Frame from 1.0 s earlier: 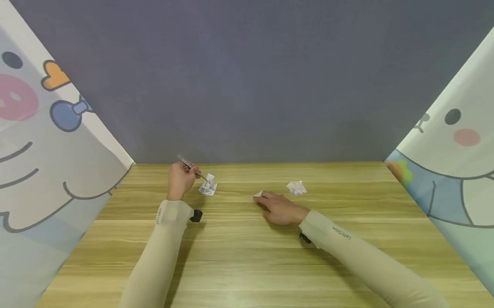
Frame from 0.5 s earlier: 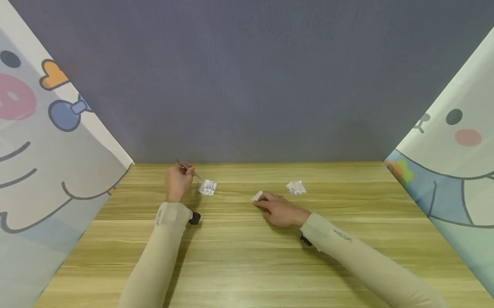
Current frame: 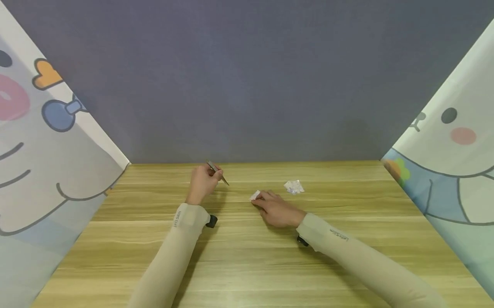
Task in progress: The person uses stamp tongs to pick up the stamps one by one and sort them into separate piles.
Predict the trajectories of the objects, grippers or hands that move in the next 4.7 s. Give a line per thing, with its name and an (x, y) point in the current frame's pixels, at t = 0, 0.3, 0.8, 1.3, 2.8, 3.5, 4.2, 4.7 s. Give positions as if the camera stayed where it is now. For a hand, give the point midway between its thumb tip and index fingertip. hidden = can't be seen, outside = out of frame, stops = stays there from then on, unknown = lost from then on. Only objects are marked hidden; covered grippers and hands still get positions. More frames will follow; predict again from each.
metal stamp tongs: (218, 174) (229, 175) (236, 177) (239, 178) (244, 179) (259, 170) (286, 169) (263, 166)
small white stamp: (255, 195) (254, 196) (253, 196) (254, 195) (254, 195) (268, 187) (290, 184) hidden
left hand: (219, 173) (230, 175) (239, 177) (242, 180) (246, 180) (261, 169) (289, 169) (268, 169)
right hand: (255, 208) (259, 203) (261, 203) (262, 205) (258, 207) (289, 202) (295, 196) (294, 197)

